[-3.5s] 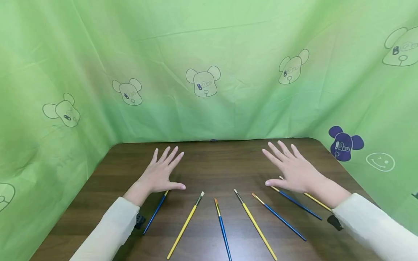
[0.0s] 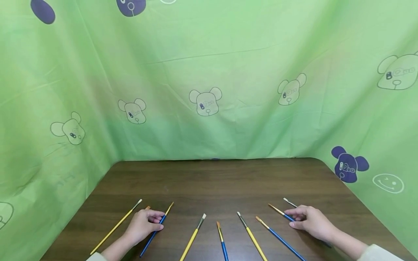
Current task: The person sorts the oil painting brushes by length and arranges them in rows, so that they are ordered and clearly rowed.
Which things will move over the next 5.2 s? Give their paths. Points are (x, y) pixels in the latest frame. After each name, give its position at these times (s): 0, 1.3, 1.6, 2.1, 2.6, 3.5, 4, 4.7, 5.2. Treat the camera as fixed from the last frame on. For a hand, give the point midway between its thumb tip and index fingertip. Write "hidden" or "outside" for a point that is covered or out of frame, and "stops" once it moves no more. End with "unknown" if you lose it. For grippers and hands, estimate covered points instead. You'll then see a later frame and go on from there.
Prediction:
blue paintbrush: (157, 229) (159, 219) (165, 215) (181, 203) (196, 192) (214, 181) (217, 176) stops
blue paintbrush: (295, 222) (293, 211) (290, 206) (278, 198) (258, 188) (234, 179) (231, 178) stops
left hand: (176, 221) (176, 211) (182, 206) (197, 193) (209, 183) (226, 174) (229, 172) (232, 174) (232, 175)
right hand: (298, 219) (296, 208) (291, 201) (280, 190) (263, 181) (242, 171) (239, 171) stops

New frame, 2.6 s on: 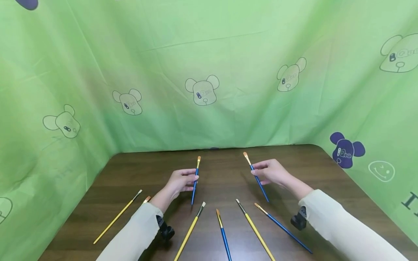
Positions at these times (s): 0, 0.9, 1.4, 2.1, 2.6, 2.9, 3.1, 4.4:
blue paintbrush: (195, 183) (213, 171) (216, 167) stops
blue paintbrush: (257, 178) (233, 169) (229, 168) stops
left hand: (209, 173) (225, 164) (228, 162) stops
right hand: (262, 170) (241, 161) stops

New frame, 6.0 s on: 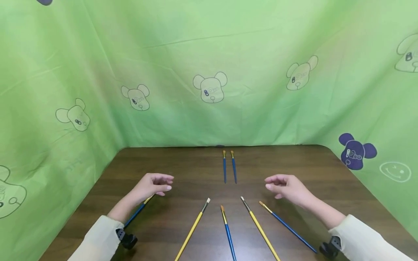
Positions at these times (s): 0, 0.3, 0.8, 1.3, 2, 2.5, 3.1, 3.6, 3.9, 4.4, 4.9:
blue paintbrush: (135, 215) (135, 215) (135, 215) (135, 215) (135, 215) (136, 215) (136, 215) (137, 213) (139, 212) (148, 204) (167, 195)
blue paintbrush: (287, 226) (287, 226) (287, 226) (287, 226) (287, 226) (287, 227) (288, 227) (288, 225) (287, 225) (284, 216) (278, 204)
left hand: (183, 183) (169, 190) (152, 198) (152, 202) (153, 208) (154, 210) (154, 209) (155, 207) (157, 204) (164, 197) (181, 187)
right hand: (276, 184) (282, 193) (288, 207) (287, 212) (286, 219) (286, 222) (287, 220) (288, 219) (288, 218) (285, 208) (280, 194)

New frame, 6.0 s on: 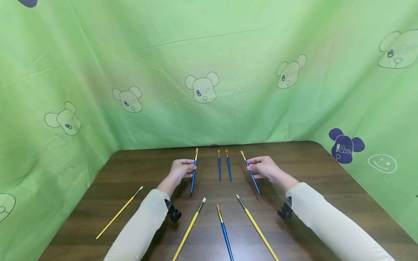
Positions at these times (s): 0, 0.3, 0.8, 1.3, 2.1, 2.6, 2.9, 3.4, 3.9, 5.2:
blue paintbrush: (194, 173) (198, 168) (203, 166) stops
blue paintbrush: (251, 173) (248, 168) (244, 165) (242, 167) stops
left hand: (207, 165) (211, 162) (216, 161) (216, 162) stops
right hand: (258, 165) (256, 161) (253, 160) (251, 160) (249, 162) (249, 162) (250, 162) (249, 162) (249, 162) (252, 159)

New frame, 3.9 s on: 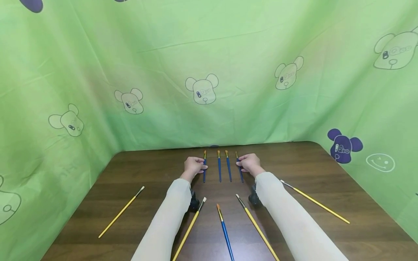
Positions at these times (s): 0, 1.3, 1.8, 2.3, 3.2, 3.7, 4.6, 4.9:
blue paintbrush: (226, 236) (226, 236) (226, 236) (226, 236) (226, 234) (226, 235) (230, 229) (234, 219)
right hand: (248, 162) (252, 159) (245, 162) (238, 188) (232, 225) (232, 229) (236, 223) (237, 210)

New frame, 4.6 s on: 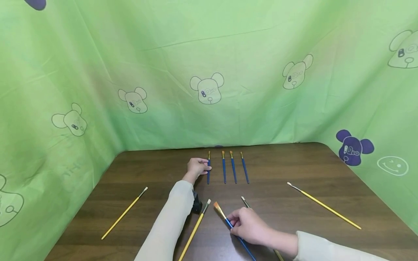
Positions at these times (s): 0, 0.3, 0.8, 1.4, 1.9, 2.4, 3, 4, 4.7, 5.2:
blue paintbrush: (235, 232) (238, 222) (246, 192) (254, 172) (256, 166) stops
right hand: (242, 227) (243, 214) (252, 184) (262, 165) (265, 160) (263, 160) (263, 162) (263, 161) (265, 163) (268, 169)

